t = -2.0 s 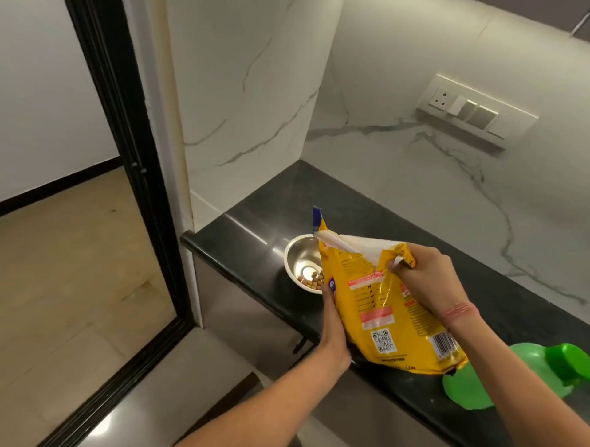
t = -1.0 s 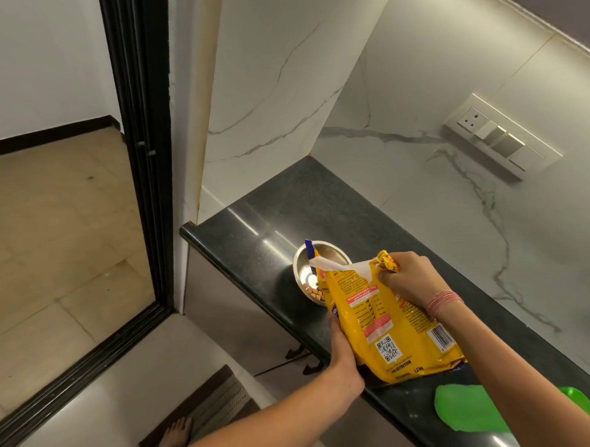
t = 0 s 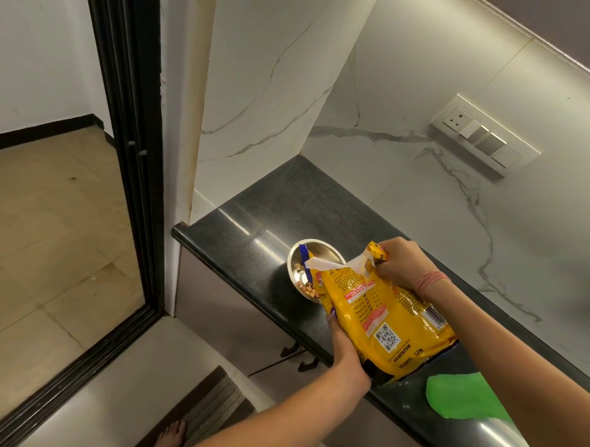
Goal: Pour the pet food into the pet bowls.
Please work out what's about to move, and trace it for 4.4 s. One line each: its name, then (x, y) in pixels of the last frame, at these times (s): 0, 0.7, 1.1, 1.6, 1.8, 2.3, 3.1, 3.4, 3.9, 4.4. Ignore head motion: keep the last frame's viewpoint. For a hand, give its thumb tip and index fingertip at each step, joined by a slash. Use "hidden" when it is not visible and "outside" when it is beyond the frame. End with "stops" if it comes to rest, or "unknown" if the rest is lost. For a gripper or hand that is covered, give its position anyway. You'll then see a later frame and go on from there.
yellow pet food bag: (378, 309) (381, 311) (382, 314) (387, 317) stops
left hand: (333, 309)/(364, 316) (338, 308)/(367, 313) (339, 308)/(367, 314) (343, 309)/(371, 316) (344, 309)/(371, 316) (345, 310)/(372, 317) (349, 311)/(376, 317) (352, 311)/(380, 319) stops

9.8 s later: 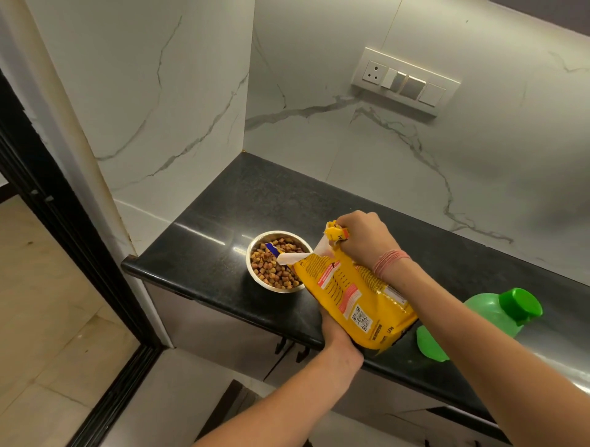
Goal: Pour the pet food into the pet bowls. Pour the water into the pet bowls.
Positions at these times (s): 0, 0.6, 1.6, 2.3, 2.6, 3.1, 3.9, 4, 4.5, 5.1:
yellow pet food bag: (352, 290) (347, 286) (335, 297) (276, 252) (234, 197) (208, 205) (199, 194) (197, 204) stops
left hand: (331, 290)/(356, 289) (332, 287)/(354, 284) (314, 278)/(318, 269) (240, 211)/(261, 216) (199, 198)/(184, 181) (216, 210)/(184, 201) (217, 221)/(185, 209) (238, 221)/(216, 206) (425, 231)/(437, 220) (523, 320)/(544, 312)
right hand: (334, 235)/(334, 242) (333, 231)/(332, 239) (380, 291)/(385, 282) (316, 219)/(318, 217) (251, 159)/(247, 156) (199, 198)/(214, 188) (254, 213)/(274, 193) (281, 214)/(300, 193) (443, 232)/(473, 207) (485, 331)/(509, 297)

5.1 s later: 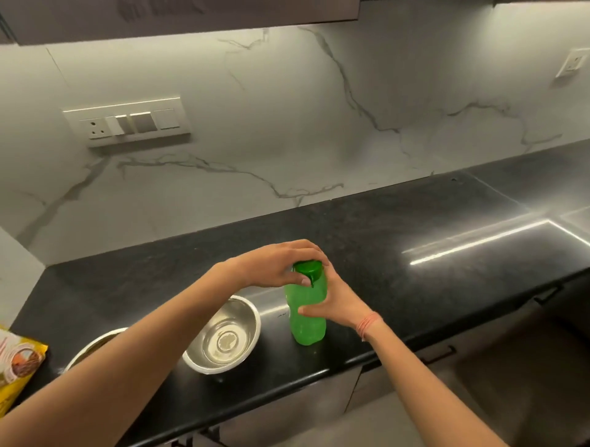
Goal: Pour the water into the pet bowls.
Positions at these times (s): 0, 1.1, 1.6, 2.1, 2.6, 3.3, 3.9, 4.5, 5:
green water bottle: (307, 306) (303, 305) (300, 301) (300, 299) (300, 297) (319, 290) (349, 285) (310, 282) (300, 293)
green bottle cap: (308, 270) (306, 260) (302, 260) (303, 260) (305, 255) (284, 251) (309, 325) stops
left hand: (312, 280)/(327, 259) (320, 271)/(317, 248) (314, 236)/(301, 227) (318, 232)/(294, 225) (323, 264)/(301, 246) (304, 259)/(280, 243) (314, 345)/(304, 311) (190, 366)/(186, 364) (187, 362)/(185, 356)
right hand: (298, 309)/(307, 262) (280, 295)/(306, 261) (280, 295)/(308, 264) (279, 294)/(308, 260) (279, 294)/(306, 262) (301, 292)/(334, 256) (330, 288)/(363, 257) (287, 296)/(298, 250) (267, 311)/(253, 268)

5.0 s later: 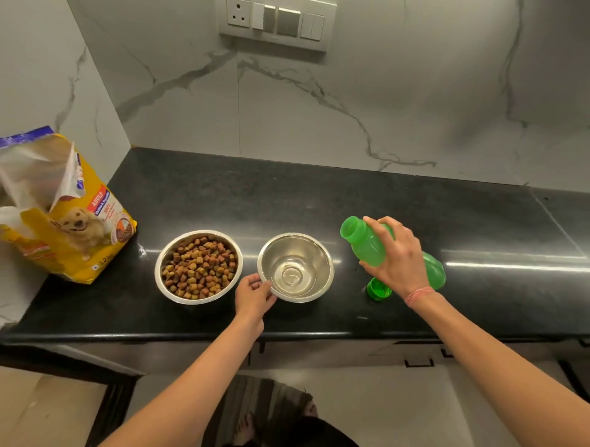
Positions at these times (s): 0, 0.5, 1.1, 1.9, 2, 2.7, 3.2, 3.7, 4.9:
green water bottle: (395, 258) (387, 258) (388, 255) (388, 251) (388, 251) (391, 248) (391, 247) stops
right hand: (364, 264)/(369, 220) (354, 265)/(350, 228) (356, 265)/(347, 229) (355, 265)/(344, 230) stops

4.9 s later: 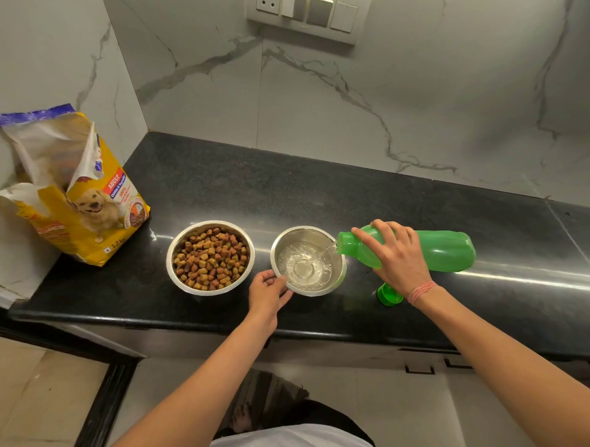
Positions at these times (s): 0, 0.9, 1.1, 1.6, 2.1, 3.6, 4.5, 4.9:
green water bottle: (407, 248) (410, 246) (410, 246) (413, 245) (413, 245) (413, 242) (415, 240) (417, 239)
right hand: (374, 261)/(360, 228) (377, 260)/(361, 226) (377, 259)/(361, 226) (377, 257)/(361, 225) (376, 258)/(361, 225) (379, 255)/(360, 223) (385, 249)/(361, 222) (387, 245)/(362, 221)

